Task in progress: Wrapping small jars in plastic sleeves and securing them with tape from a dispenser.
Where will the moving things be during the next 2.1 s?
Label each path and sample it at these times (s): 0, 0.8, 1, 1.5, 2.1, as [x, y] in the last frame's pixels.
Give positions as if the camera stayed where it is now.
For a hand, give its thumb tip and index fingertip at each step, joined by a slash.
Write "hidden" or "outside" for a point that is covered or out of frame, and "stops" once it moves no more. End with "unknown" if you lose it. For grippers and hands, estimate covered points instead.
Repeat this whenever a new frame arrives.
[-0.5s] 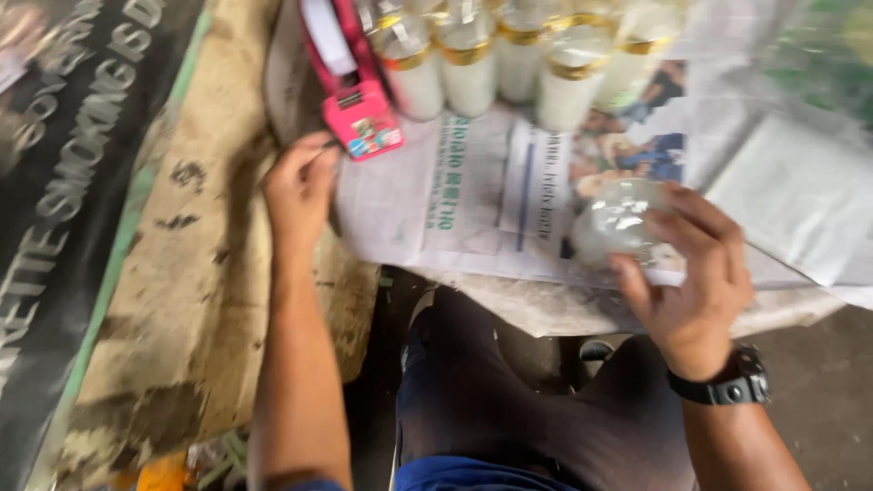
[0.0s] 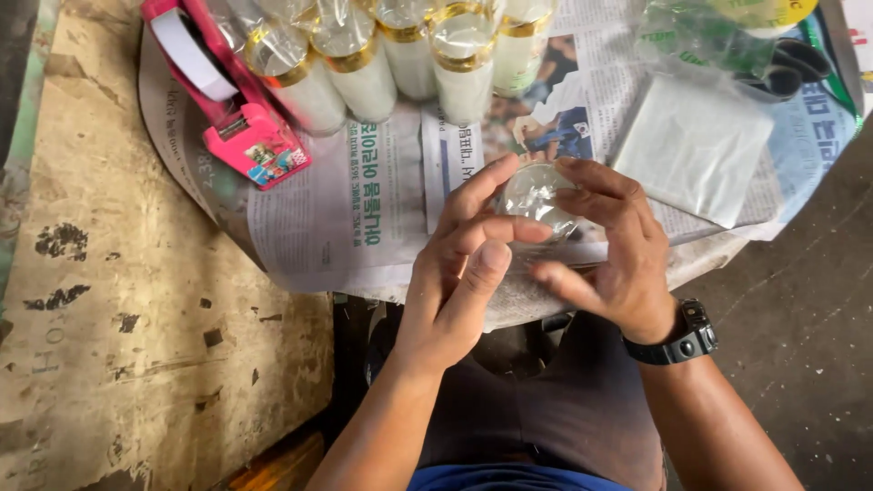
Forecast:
small jar in clear plastic sleeve: [537, 207] [544, 213] [550, 205] [540, 210] [518, 216]
left hand: [495, 247]/[541, 234] [513, 180]/[531, 170] [545, 227]/[531, 165] [539, 168]/[522, 183] [478, 168]/[492, 150]
right hand: [536, 266]/[566, 199] [542, 240]/[565, 201] [546, 243]/[564, 201] [537, 244]/[559, 199] [520, 244]/[532, 176]

